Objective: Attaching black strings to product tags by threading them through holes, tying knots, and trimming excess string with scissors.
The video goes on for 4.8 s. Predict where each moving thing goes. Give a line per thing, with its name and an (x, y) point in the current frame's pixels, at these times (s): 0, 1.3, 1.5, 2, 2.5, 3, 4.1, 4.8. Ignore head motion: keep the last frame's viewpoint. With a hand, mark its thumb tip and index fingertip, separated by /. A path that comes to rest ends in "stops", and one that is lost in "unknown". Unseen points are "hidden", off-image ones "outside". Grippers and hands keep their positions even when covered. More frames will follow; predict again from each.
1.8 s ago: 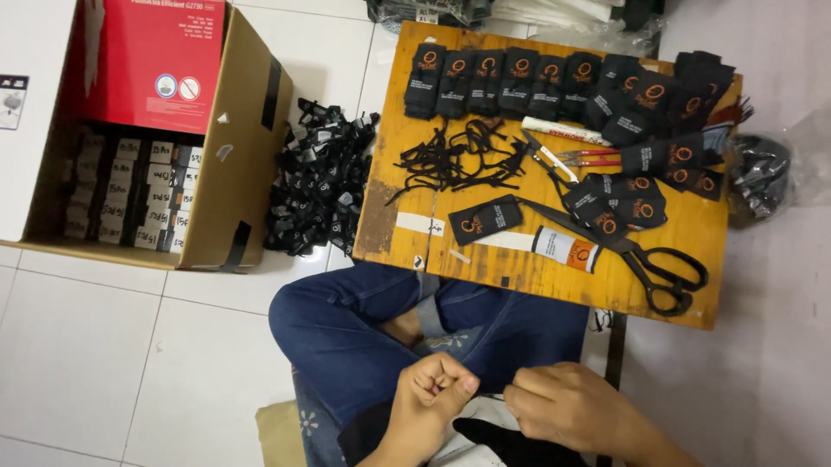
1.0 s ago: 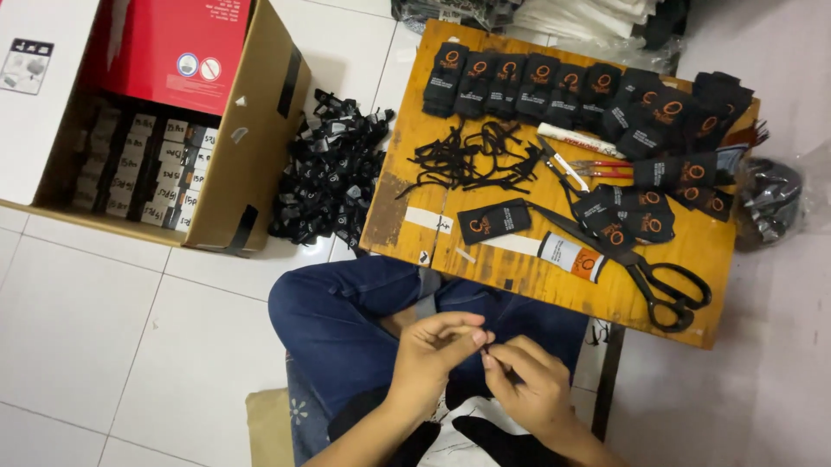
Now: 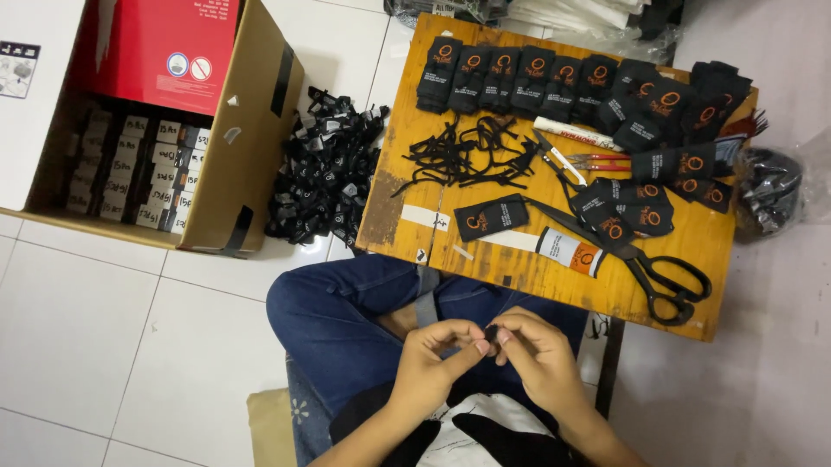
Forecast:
large black scissors: (631, 256) (631, 253) (630, 255) (613, 289) (594, 375) (570, 385) (561, 383) (560, 382)
short black string: (491, 335) (433, 323) (435, 325) (421, 306) (409, 302) (431, 331) (437, 326) (425, 312)
left hand: (485, 350)/(486, 341) (450, 328)/(453, 332) (453, 331)/(455, 333) (429, 311)/(439, 309) (419, 308)/(422, 310) (432, 328)/(438, 335) (441, 326)/(446, 331) (432, 331)/(427, 290)
right hand: (502, 337)/(488, 337) (682, 311)/(667, 264) (659, 308)/(674, 244) (638, 362)/(628, 299) (623, 392)/(589, 370) (652, 447)/(575, 376) (594, 444)/(558, 375) (600, 441)/(557, 378)

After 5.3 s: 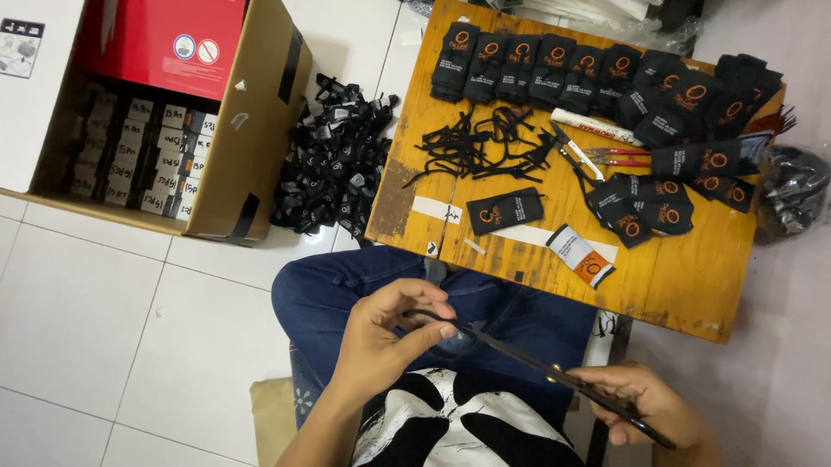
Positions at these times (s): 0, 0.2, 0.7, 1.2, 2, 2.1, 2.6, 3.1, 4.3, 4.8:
large black scissors: (571, 381) (571, 382) (570, 382) (566, 382) (554, 385) (555, 385) (552, 386) stops
left hand: (451, 333)/(444, 300) (451, 337)/(447, 302) (458, 347)/(454, 304) (470, 350)/(460, 301) (470, 350)/(466, 293) (469, 348)/(466, 292) (473, 356)/(467, 285) (472, 363)/(470, 288) (446, 333)/(447, 319) (446, 346)/(441, 327)
right hand: (610, 443)/(566, 377) (612, 441)/(566, 377) (608, 446)/(564, 378) (608, 442)/(561, 378) (602, 447)/(551, 381) (596, 449)/(552, 379) (597, 451)/(547, 383) (594, 452)/(550, 382) (596, 447)/(556, 378) (593, 450)/(546, 383)

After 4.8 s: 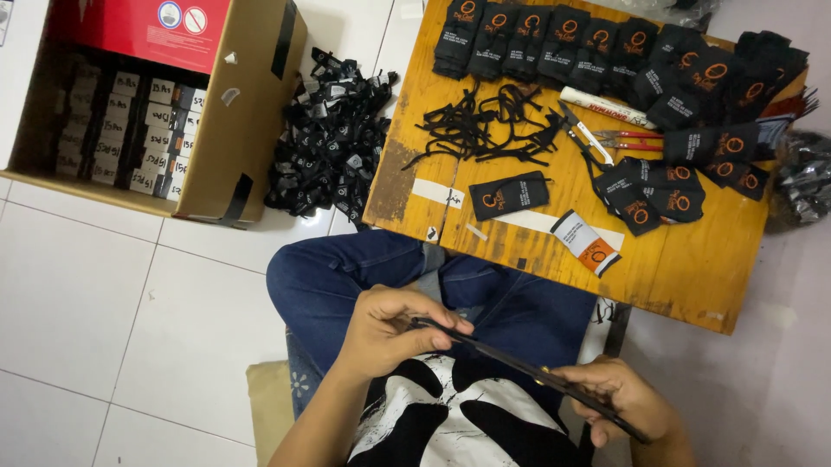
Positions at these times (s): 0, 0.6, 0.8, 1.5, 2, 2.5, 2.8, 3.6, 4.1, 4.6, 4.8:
short black string: (434, 324) (436, 327) (437, 327) (442, 330) (443, 329) (443, 328) (443, 328) (445, 329) (447, 328) stops
left hand: (449, 345)/(444, 325) (469, 352)/(461, 321) (471, 352)/(467, 320) (473, 358)/(472, 325) (475, 356)/(474, 324) (478, 356)/(478, 326) (479, 357)/(479, 326) (491, 366)/(470, 333) (459, 333)/(463, 324) (474, 354)/(464, 333) (476, 352)/(469, 334)
right hand: (597, 446)/(549, 376) (599, 441)/(550, 375) (597, 441)/(550, 375) (598, 447)/(544, 384) (595, 445)/(550, 375) (592, 443)/(546, 376) (588, 447)/(543, 379) (568, 397)/(540, 373) (592, 417)/(544, 377) (597, 418)/(550, 374) (590, 416)/(548, 377)

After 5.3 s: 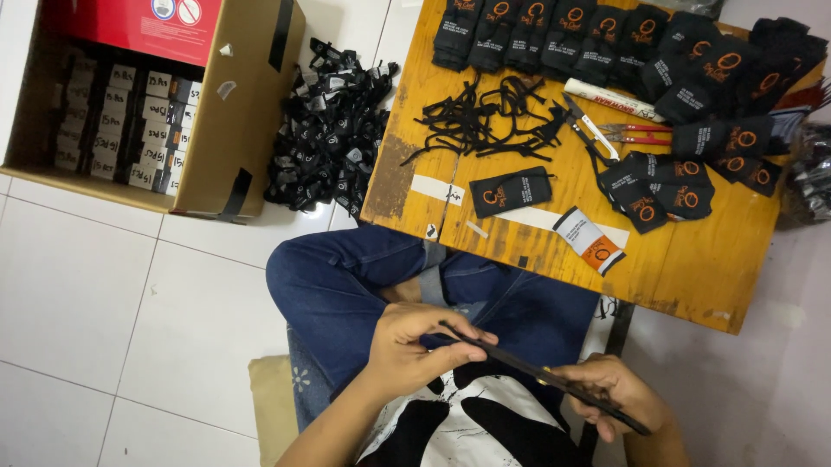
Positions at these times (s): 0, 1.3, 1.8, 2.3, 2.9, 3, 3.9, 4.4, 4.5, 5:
large black scissors: (553, 380) (550, 380) (549, 380) (548, 380) (548, 379) (553, 374) (732, 273) (722, 213) (725, 213) (730, 229)
short black string: (454, 331) (456, 336) (460, 338) (461, 337) (463, 333) (457, 329) (445, 297) (459, 317) (459, 312) (488, 344)
left hand: (481, 359)/(472, 340) (491, 361)/(484, 343) (499, 363)/(489, 342) (500, 364)/(491, 345) (490, 352)/(493, 340) (470, 333)/(487, 320) (431, 285)/(472, 275) (468, 311)/(491, 307) (470, 317)/(490, 312) (502, 355)/(519, 339)
right hand: (592, 402)/(548, 371) (591, 428)/(545, 375) (581, 427)/(542, 377) (579, 413)/(545, 376) (572, 408)/(547, 374) (575, 388)/(550, 368) (698, 334)/(760, 292) (688, 271)/(735, 233) (691, 278)/(735, 236) (487, 370)/(493, 350)

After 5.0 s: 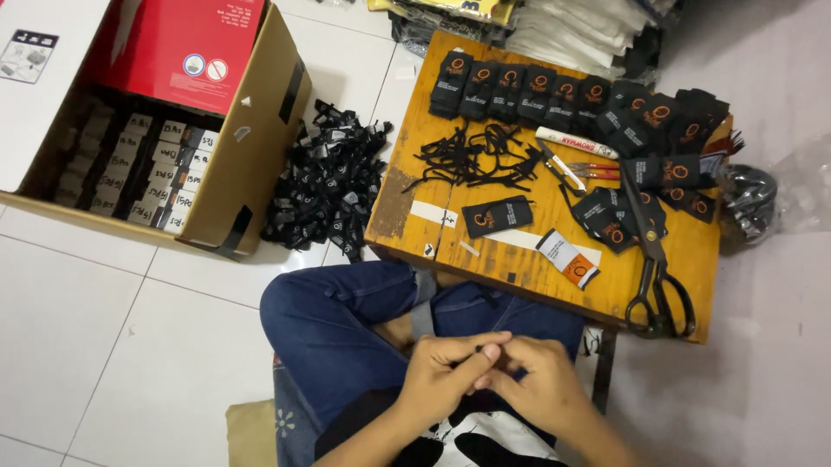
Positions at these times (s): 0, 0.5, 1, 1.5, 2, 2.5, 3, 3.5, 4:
short black string: (480, 350) (477, 366) (507, 357) (509, 353) (504, 342) (497, 343) (487, 345) (485, 349) (445, 352)
left hand: (493, 353)/(507, 340) (491, 373)/(506, 357) (485, 374)/(498, 380) (483, 369)/(493, 376) (483, 357)/(493, 364) (475, 363)/(481, 359) (470, 368)/(474, 360) (453, 359)/(459, 358) (453, 359)/(452, 357)
right hand: (480, 379)/(484, 360) (484, 368)/(480, 363) (524, 342)/(520, 343) (531, 330)/(526, 330) (529, 322)/(528, 323) (511, 339)/(516, 326) (513, 336)/(523, 296) (503, 341)/(512, 328) (538, 209)/(537, 188)

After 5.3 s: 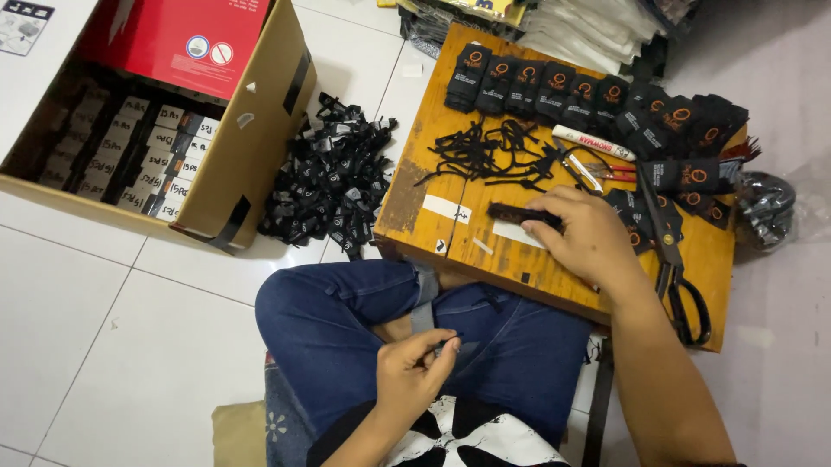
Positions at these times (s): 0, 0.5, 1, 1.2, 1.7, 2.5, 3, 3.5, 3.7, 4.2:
short black string: (439, 345) (520, 215) (521, 212) (521, 211) (521, 209) (521, 209) (521, 209) (496, 225) (486, 231) (462, 247)
stack of black tags with orange logo: (522, 215) (594, 225) (524, 227) (522, 215) (482, 223) (484, 220) (490, 224) (485, 225) stops
left hand: (456, 344)/(453, 338) (515, 220)/(513, 214) (490, 236)/(497, 195) (481, 243)/(479, 188) (473, 241)/(474, 219) (463, 239)/(466, 227) (474, 244)/(489, 227) (468, 245)/(480, 225) (473, 252)/(479, 220) (447, 257)/(451, 248)
right hand: (531, 224)/(530, 209) (601, 241)/(598, 221) (517, 233)/(535, 200) (518, 219)/(534, 191) (482, 230)/(487, 209) (487, 230)/(490, 221) (525, 214)/(516, 204) (522, 215)/(499, 217) (519, 211)/(488, 217) (506, 219)/(485, 221)

